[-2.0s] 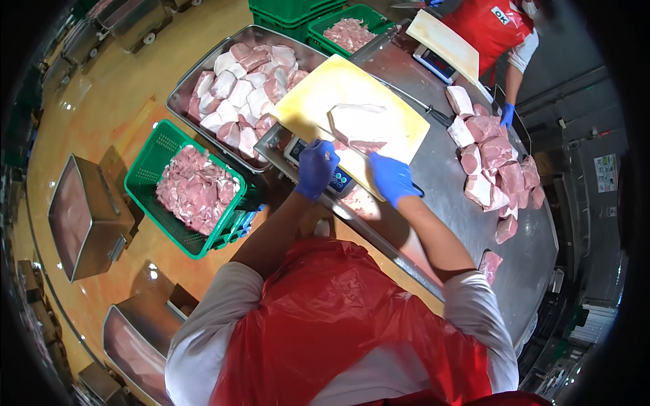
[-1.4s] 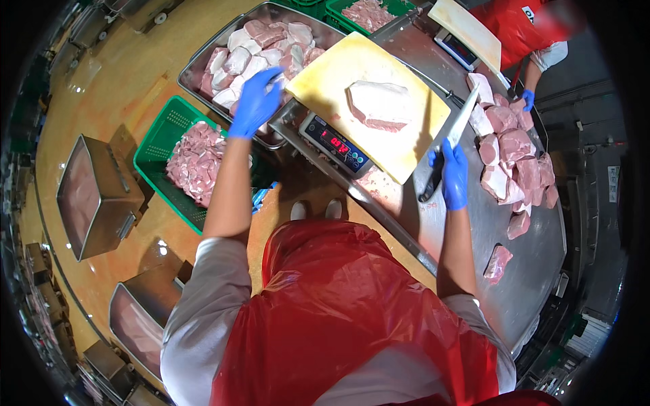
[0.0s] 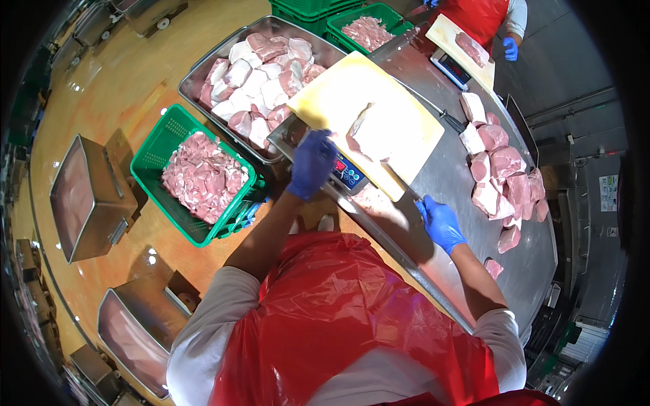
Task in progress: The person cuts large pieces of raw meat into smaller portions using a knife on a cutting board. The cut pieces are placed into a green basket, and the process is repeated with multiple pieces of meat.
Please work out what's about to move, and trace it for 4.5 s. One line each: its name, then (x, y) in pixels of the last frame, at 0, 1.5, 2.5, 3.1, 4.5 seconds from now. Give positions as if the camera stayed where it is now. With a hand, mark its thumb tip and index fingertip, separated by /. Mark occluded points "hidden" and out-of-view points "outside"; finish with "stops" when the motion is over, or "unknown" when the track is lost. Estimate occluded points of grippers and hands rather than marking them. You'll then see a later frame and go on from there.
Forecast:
black-handled knife: (408, 190) (429, 187) (451, 181) (442, 312) (435, 216)
long fat-capped pork chunk: (485, 197) (485, 197) (485, 197) (490, 195) (379, 132)
left hand: (335, 146)/(335, 140) (217, 173)/(210, 168) (302, 141)/(304, 136) (466, 212)/(482, 193) (341, 199)/(343, 186)
right hand: (419, 202)/(425, 205) (431, 201)/(431, 204) (447, 183)/(436, 186) (437, 314)/(430, 311) (431, 223)/(424, 227)

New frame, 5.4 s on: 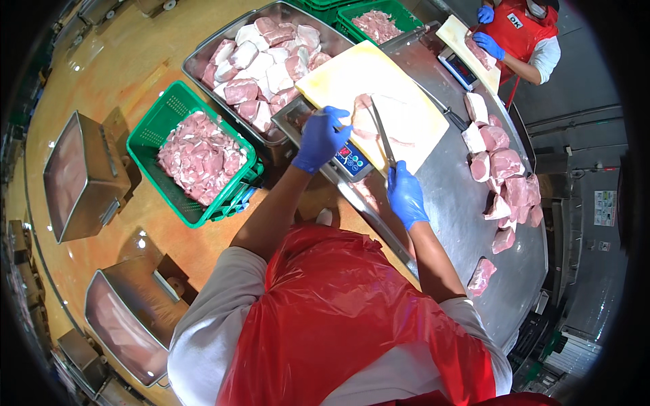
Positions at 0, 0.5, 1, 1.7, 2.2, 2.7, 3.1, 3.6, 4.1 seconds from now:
black-handled knife: (387, 148) (372, 144) (381, 145) (449, 184) (439, 177) (436, 172) (428, 160) (363, 95) (389, 174)
left hand: (349, 128)/(347, 117) (349, 138)/(346, 139) (368, 151)/(365, 145) (320, 119)/(310, 107) (391, 140)/(408, 119) (389, 100)/(392, 81) (362, 127)/(381, 116) (344, 117)/(341, 112) (335, 126)/(329, 117)
right hand: (391, 171)/(397, 172) (391, 168)/(391, 162) (395, 167)/(398, 167) (441, 192)/(436, 196) (433, 193)/(428, 198) (430, 190)/(428, 196) (424, 181)/(423, 188) (363, 122)/(368, 129) (400, 196)/(405, 192)

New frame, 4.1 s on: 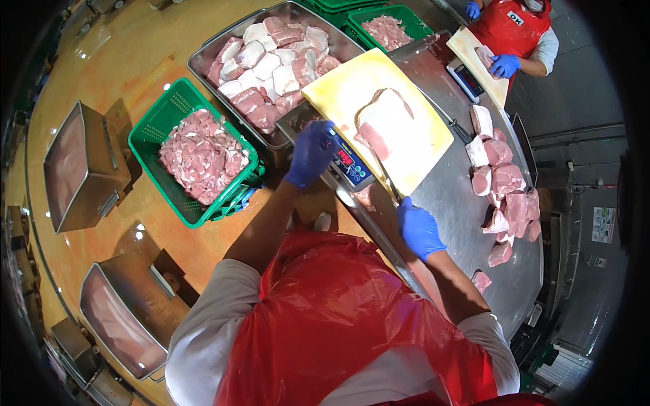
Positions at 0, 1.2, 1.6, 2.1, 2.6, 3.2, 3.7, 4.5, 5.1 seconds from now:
black-handled knife: (390, 186) (368, 154) (419, 173) (423, 160) (435, 158) (424, 160) (507, 98) (428, 344) (427, 340)
lean pink pork chunk: (481, 280) (481, 280) (481, 280) (481, 280) (481, 280) (481, 280) (481, 280) (491, 301) (466, 281)
left hand: (338, 135)/(332, 125) (340, 125)/(335, 121) (235, 139)/(222, 134) (383, 134)/(390, 131) (407, 163)/(407, 151) (179, 184)/(165, 177) (232, 145)/(233, 140) (461, 282)/(475, 292) (456, 262)/(454, 261)
right hand: (400, 208)/(406, 204) (378, 173)/(380, 169) (433, 189)/(433, 188) (435, 168)/(428, 162) (437, 178)/(435, 180) (420, 163)/(412, 170) (511, 89)/(500, 81) (421, 342)/(418, 340) (422, 338)/(418, 337)

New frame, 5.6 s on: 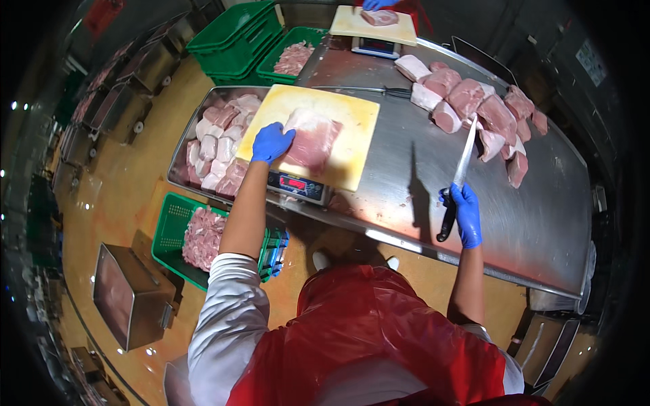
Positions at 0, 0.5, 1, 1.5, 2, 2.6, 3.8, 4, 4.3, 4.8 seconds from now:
black-handled knife: (460, 175) (426, 181) (377, 155) (297, 154) (388, 145) (324, 114) (302, 153) (367, 183) (387, 140) (351, 103)
lean pink pork chunk: (311, 140) (322, 138) (315, 128) (310, 133) (310, 133) (308, 135) (300, 134) stops
left hand: (303, 134)/(287, 124) (312, 132)/(330, 116) (328, 155)/(320, 146) (308, 166)/(304, 165) (234, 199)/(227, 199) (304, 156)/(297, 156) (294, 164)/(287, 160) (233, 194)/(226, 190) (248, 167)/(241, 153) (295, 158)/(293, 152)
right hand: (454, 186)/(448, 191) (419, 191)/(414, 196) (387, 174)/(393, 177) (326, 168)/(327, 164) (390, 157)/(392, 160) (333, 131)/(340, 131) (329, 171)/(330, 167) (386, 192)/(390, 190) (379, 143)/(377, 151) (343, 108)/(341, 115)

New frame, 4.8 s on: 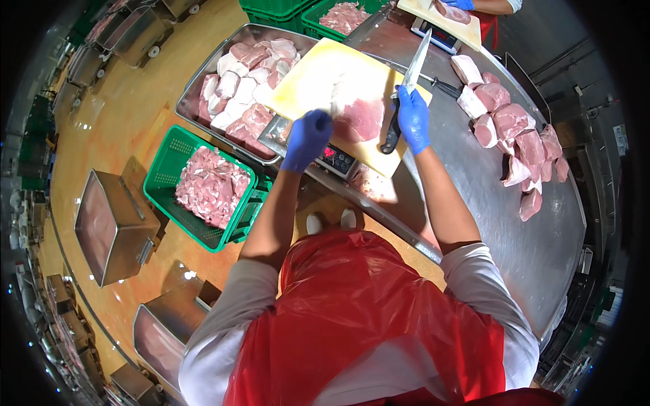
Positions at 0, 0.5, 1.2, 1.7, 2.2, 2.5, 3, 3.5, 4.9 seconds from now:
black-handled knife: (408, 86) (321, 107) (388, 124) (438, 147) (392, 114) (400, 102) (315, 120) (335, 141) (422, 199)
lean pink pork chunk: (357, 108) (357, 108) (357, 108) (357, 108) (350, 107) (342, 116) (342, 116) (342, 116) hidden
left hand: (331, 124)/(331, 117) (328, 130)/(323, 129) (368, 155)/(360, 136) (226, 173)/(221, 167) (344, 82)/(340, 72) (313, 140)/(307, 131) (314, 132)/(308, 137) (302, 145)/(299, 144) (309, 161)/(312, 153)
right hand: (399, 89)/(393, 94) (342, 132)/(348, 131) (395, 143)/(399, 150) (430, 148)/(425, 156) (388, 110)/(379, 113) (391, 104)/(388, 118) (338, 152)/(342, 146) (353, 172)/(358, 168) (417, 203)/(411, 209)

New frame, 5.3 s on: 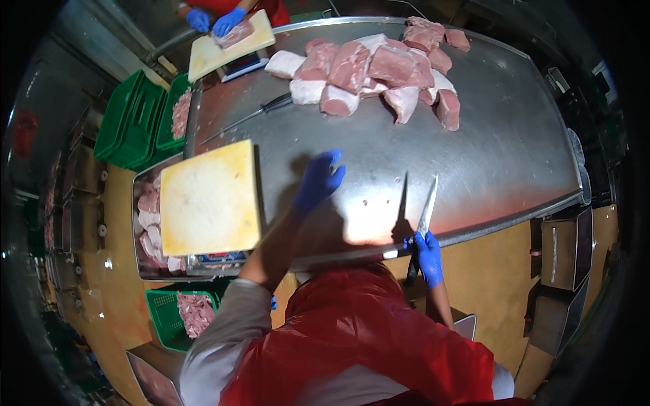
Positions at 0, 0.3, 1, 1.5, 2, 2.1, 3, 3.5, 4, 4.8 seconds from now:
black-handled knife: (424, 223) (467, 230) (435, 176) (323, 189) (228, 230) (198, 221) (197, 226) (285, 194) (260, 208) (267, 212)
thick pork loin chunk: (349, 67) (351, 60) (329, 193) (204, 208) (192, 223) (192, 215) (192, 215) (192, 215) (194, 211) (203, 209)
left hand: (341, 166)/(336, 151) (364, 83)/(339, 53) (321, 211)/(324, 196) (294, 264)/(297, 253) (193, 242)/(185, 235) (199, 232)/(192, 228) (204, 232)/(202, 236) (190, 259)/(183, 257) (205, 219)/(183, 206) (197, 235)/(199, 240)
right hand: (417, 234)/(413, 237) (460, 238)/(455, 240) (431, 182)/(428, 186) (321, 196)/(320, 200) (246, 251)/(251, 243) (219, 241)/(226, 232) (224, 233)/(225, 224) (294, 211)/(301, 209) (274, 224)/(283, 221) (287, 210)/(289, 202)

